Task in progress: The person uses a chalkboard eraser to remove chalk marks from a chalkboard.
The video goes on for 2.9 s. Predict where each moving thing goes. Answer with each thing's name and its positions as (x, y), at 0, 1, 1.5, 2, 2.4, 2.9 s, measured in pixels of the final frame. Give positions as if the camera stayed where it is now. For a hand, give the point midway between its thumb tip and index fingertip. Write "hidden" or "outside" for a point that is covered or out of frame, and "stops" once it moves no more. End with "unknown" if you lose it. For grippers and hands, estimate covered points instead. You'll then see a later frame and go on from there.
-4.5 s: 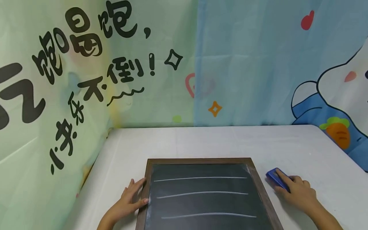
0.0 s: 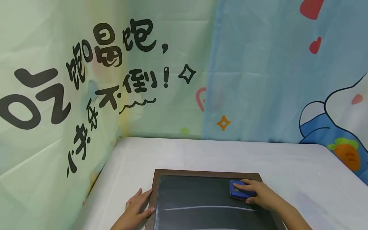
blue chalkboard eraser: (244, 191) (218, 190) (174, 195) (176, 195) (223, 193) hidden
right hand: (244, 188) (221, 188) (185, 195) (188, 195) (231, 192) unknown

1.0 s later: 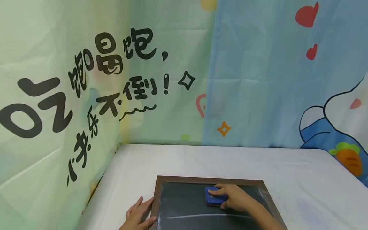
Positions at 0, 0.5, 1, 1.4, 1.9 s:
blue chalkboard eraser: (220, 197) (175, 202) (177, 202) (225, 199) hidden
right hand: (223, 194) (186, 202) (189, 202) (233, 198) unknown

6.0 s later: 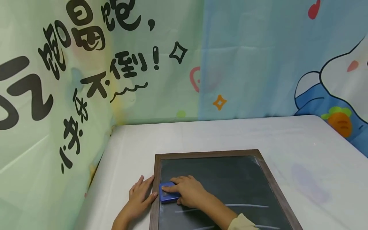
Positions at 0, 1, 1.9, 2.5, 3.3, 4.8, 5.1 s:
blue chalkboard eraser: (174, 192) (234, 186) (255, 195) (257, 202) (207, 205) (259, 204) (243, 204)
right hand: (182, 190) (239, 183) (258, 193) (258, 200) (212, 202) (261, 201) (245, 200)

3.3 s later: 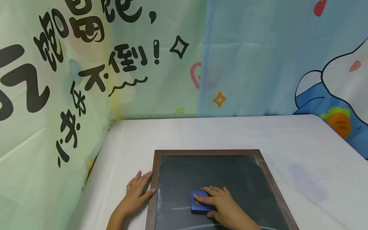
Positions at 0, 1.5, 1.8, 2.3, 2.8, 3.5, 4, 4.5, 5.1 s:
blue chalkboard eraser: (205, 202) (257, 203) (241, 202) (170, 209) (184, 207) (259, 208) (263, 223) (261, 222) (187, 221)
right hand: (210, 200) (259, 200) (242, 198) (181, 207) (194, 205) (262, 204) (263, 217) (258, 220) (191, 219)

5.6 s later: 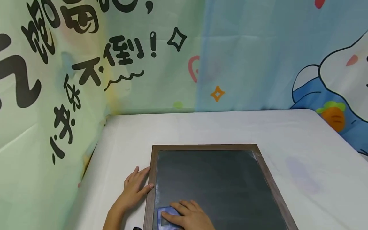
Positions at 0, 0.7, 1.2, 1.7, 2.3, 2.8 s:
blue chalkboard eraser: (172, 218) (260, 219) (223, 216) (167, 219) (225, 217) hidden
right hand: (178, 217) (262, 218) (223, 215) (173, 220) (228, 215) unknown

